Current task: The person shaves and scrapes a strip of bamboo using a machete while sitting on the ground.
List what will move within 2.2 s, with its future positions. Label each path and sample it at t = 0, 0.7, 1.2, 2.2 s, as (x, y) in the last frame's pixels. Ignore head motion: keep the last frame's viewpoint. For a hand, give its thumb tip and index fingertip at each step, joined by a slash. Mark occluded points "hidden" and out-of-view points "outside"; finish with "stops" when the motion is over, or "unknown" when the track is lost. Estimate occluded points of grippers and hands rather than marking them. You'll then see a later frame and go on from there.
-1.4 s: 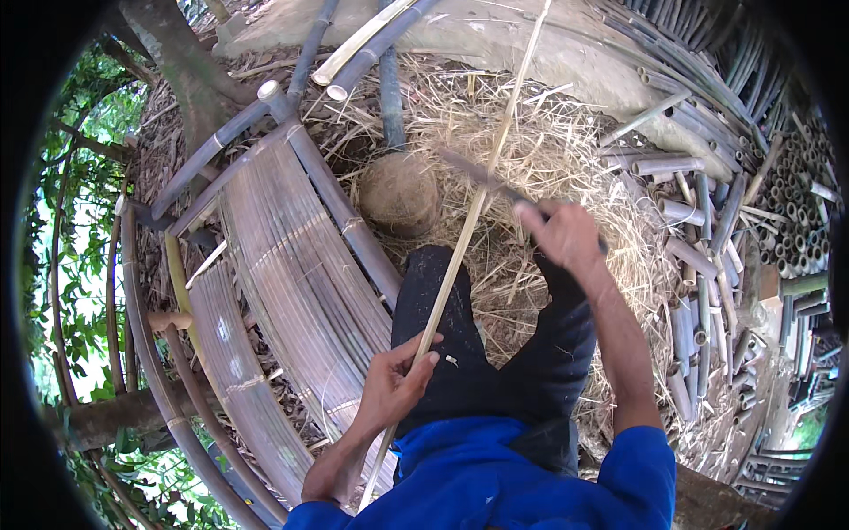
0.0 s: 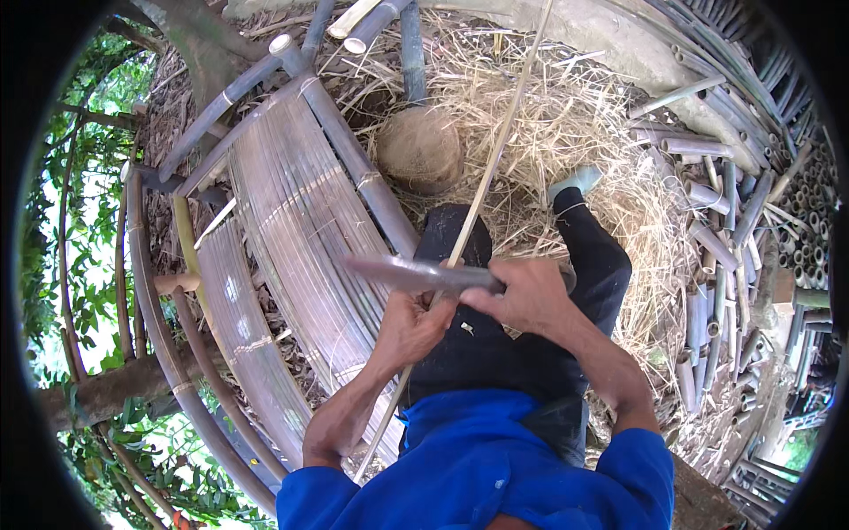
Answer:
long thin bamboo strip: (463, 238) (496, 257) (486, 206) (495, 178)
machete with dark handle: (448, 277) (600, 143) (530, 142) (518, 173)
left hand: (456, 291)/(458, 266) (417, 376)/(425, 357) (447, 289)/(449, 269) (446, 281)/(448, 276)
right hand: (472, 288)/(506, 277) (593, 143)/(594, 170) (512, 167)/(517, 184) (521, 211)/(536, 218)

